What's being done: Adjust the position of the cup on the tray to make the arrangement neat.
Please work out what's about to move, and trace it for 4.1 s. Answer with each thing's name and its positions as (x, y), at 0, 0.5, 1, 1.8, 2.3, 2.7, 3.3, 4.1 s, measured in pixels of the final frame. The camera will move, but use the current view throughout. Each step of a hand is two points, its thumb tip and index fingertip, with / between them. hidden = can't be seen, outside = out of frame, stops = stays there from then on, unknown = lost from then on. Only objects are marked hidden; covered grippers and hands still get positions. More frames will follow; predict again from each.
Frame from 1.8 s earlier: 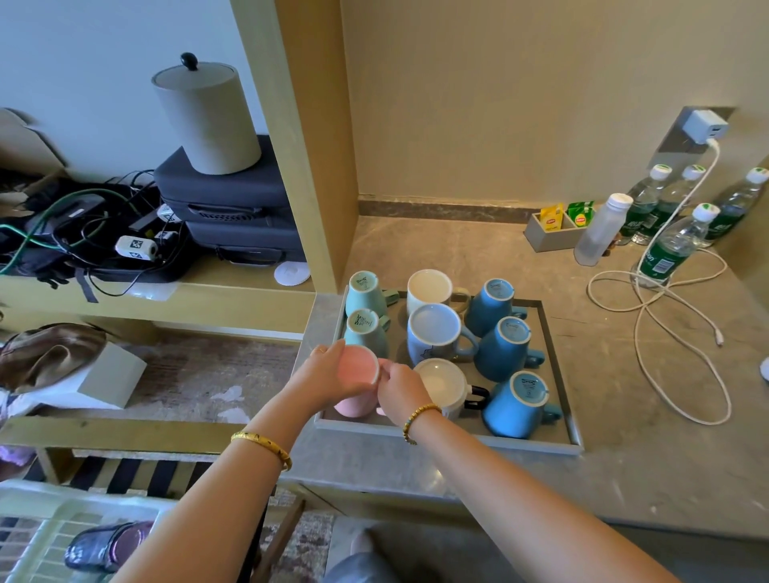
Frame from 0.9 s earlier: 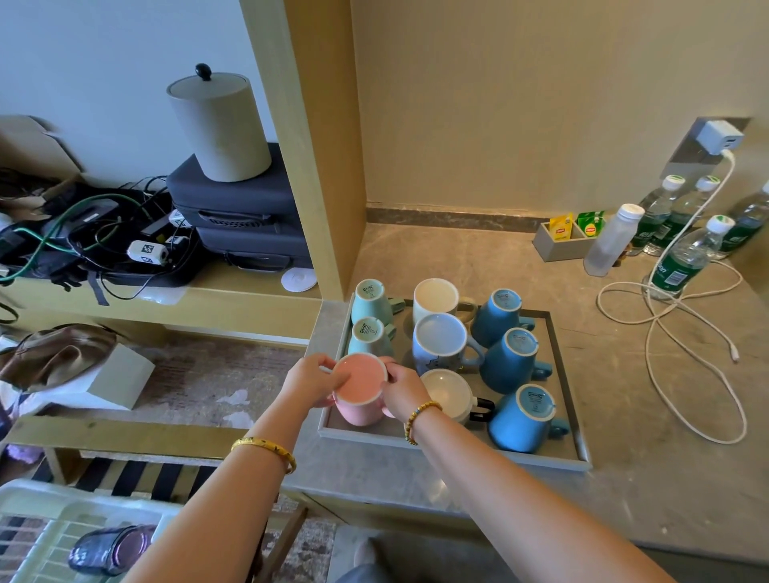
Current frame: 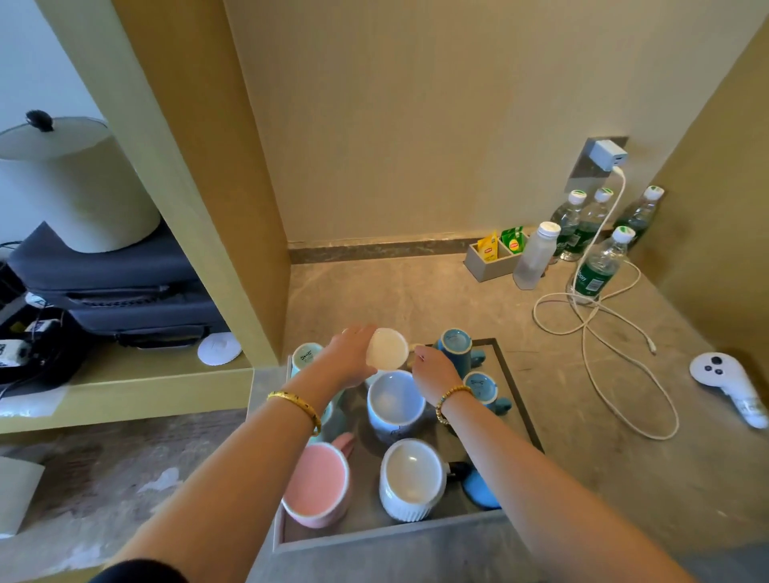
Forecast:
cream mug: (387, 352) (380, 355) (367, 357) stops
wide pale blue mug: (395, 404) (395, 404) (395, 404) (395, 404) (399, 403) (390, 410) (385, 405) (381, 410)
left hand: (376, 369)/(376, 325) (376, 360)/(371, 334) (371, 376)/(357, 333) (382, 368)/(365, 353) (394, 429)/(403, 364) (388, 438)/(392, 368) (396, 429)/(368, 368) (390, 425)/(356, 387)
right hand: (421, 358)/(415, 369) (404, 350)/(395, 364) (392, 348)/(383, 354) (414, 366)/(408, 361) (417, 379)/(419, 383) (402, 380)/(402, 389) (394, 395)/(399, 400) (394, 389)/(396, 404)

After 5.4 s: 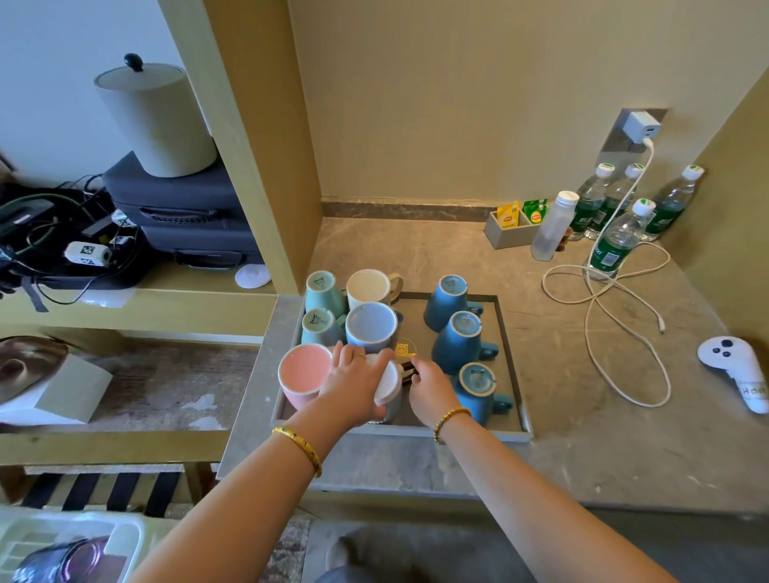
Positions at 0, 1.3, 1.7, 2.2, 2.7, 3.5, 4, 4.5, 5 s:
blue mug: (447, 301) (447, 301) (447, 301) (453, 300) (424, 302) (425, 304) (420, 294) stops
blue mug: (458, 340) (458, 340) (458, 340) (458, 340) (458, 340) (458, 340) (458, 340) (459, 339) (430, 343)
left hand: (384, 406)/(388, 349) (382, 302)/(379, 295) (430, 306)/(433, 273) (451, 308)/(456, 271) (425, 298)/(423, 272) (425, 296)/(420, 272) (461, 305)/(458, 275) (464, 340)/(465, 310) (440, 338)/(429, 312)
right hand: (413, 374)/(408, 362) (432, 326)/(417, 321) (475, 299)/(471, 293) (473, 298)/(456, 296) (448, 298)/(431, 286) (447, 310)/(438, 296) (482, 305)/(478, 309) (473, 340)/(468, 327) (446, 330)/(438, 324)

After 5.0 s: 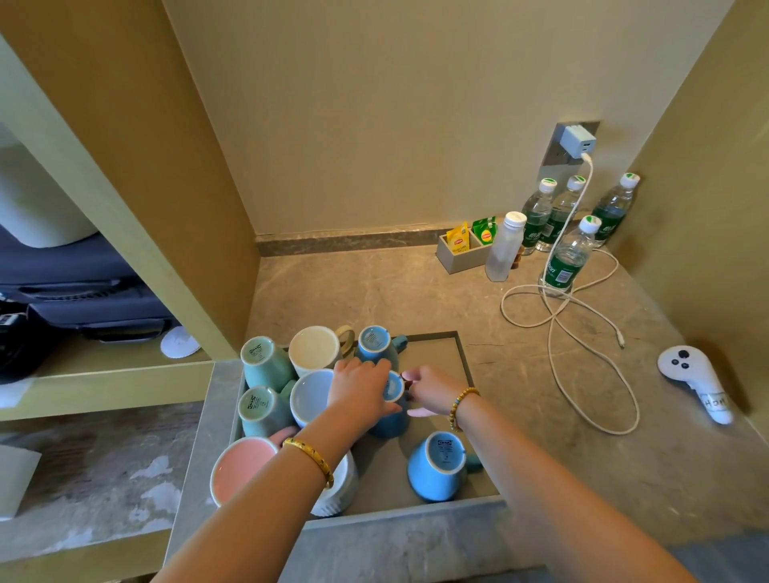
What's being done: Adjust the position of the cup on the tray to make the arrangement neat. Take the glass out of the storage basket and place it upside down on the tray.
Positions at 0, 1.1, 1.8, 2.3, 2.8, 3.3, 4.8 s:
blue mug: (437, 465) (437, 465) (439, 462) (403, 466) (392, 466) (391, 464) hidden
left hand: (400, 400)/(386, 368) (446, 408)/(438, 369) (447, 481)/(442, 424) (413, 477)/(387, 432) (398, 468)/(374, 429) (398, 466)/(377, 420) outside
right hand: (406, 389)/(396, 380) (448, 408)/(441, 410) (467, 455)/(452, 465) (426, 482)/(402, 472) (414, 496)/(401, 455) (414, 481)/(404, 449) outside

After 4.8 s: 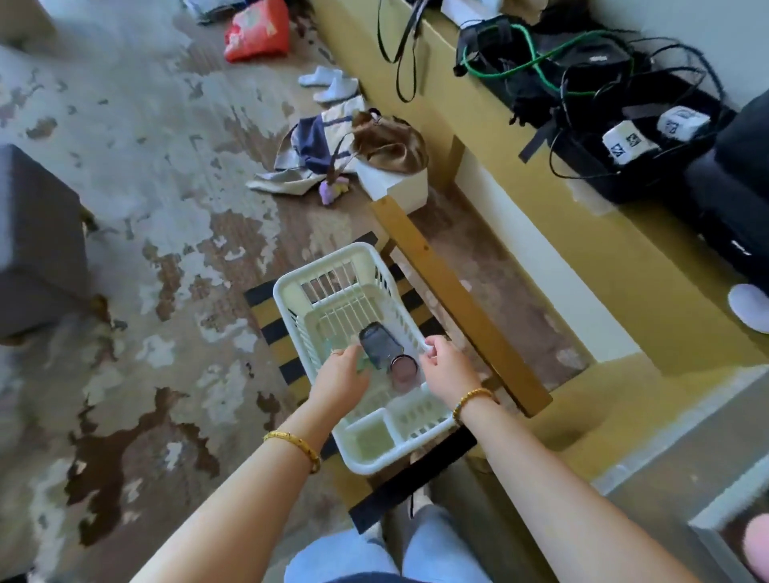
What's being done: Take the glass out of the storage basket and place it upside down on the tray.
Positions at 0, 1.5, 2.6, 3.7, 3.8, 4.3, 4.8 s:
pink tinted glass: (402, 371) (407, 356) outside outside outside outside outside
left hand: (363, 366)/(359, 341) (398, 378)/(388, 329) outside outside outside outside outside
right hand: (423, 350)/(423, 339) (390, 369)/(408, 337) outside outside outside outside outside

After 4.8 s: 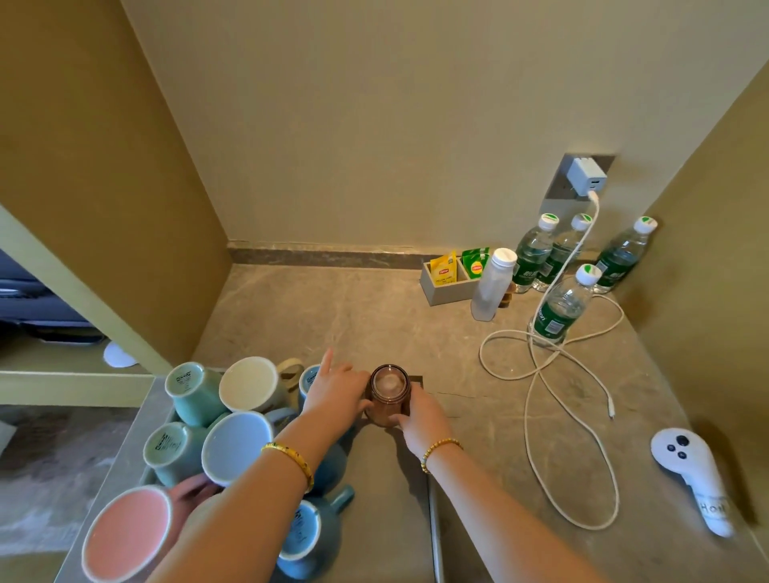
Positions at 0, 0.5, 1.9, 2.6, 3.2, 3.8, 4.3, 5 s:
dark grey tinted glass: outside outside outside outside outside outside outside (371, 446)
left hand: (374, 395)/(368, 378) (357, 390)/(355, 367) outside outside outside outside outside (384, 479)/(369, 414)
right hand: (389, 416)/(398, 395) (405, 409)/(396, 387) outside outside outside outside outside (352, 492)/(379, 431)

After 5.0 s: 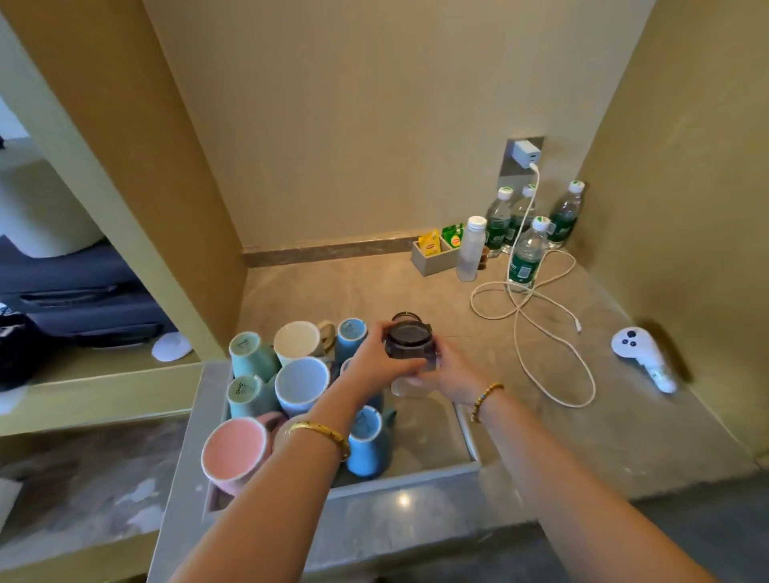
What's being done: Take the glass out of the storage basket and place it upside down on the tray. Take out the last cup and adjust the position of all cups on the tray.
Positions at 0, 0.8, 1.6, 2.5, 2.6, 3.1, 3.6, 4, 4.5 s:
dark grey tinted glass: (410, 349) (421, 369) (418, 366) (416, 372) (416, 372) (416, 372) hidden hidden hidden
left hand: (425, 363)/(404, 326) (427, 386)/(415, 356) (425, 375)/(397, 353) (413, 376)/(397, 358) (414, 363)/(398, 346) (168, 398)/(176, 384) outside outside outside
right hand: (402, 383)/(411, 344) (413, 396)/(417, 360) (419, 392)/(423, 372) (433, 385)/(429, 375) (441, 356)/(431, 347) (212, 376)/(210, 373) outside outside outside

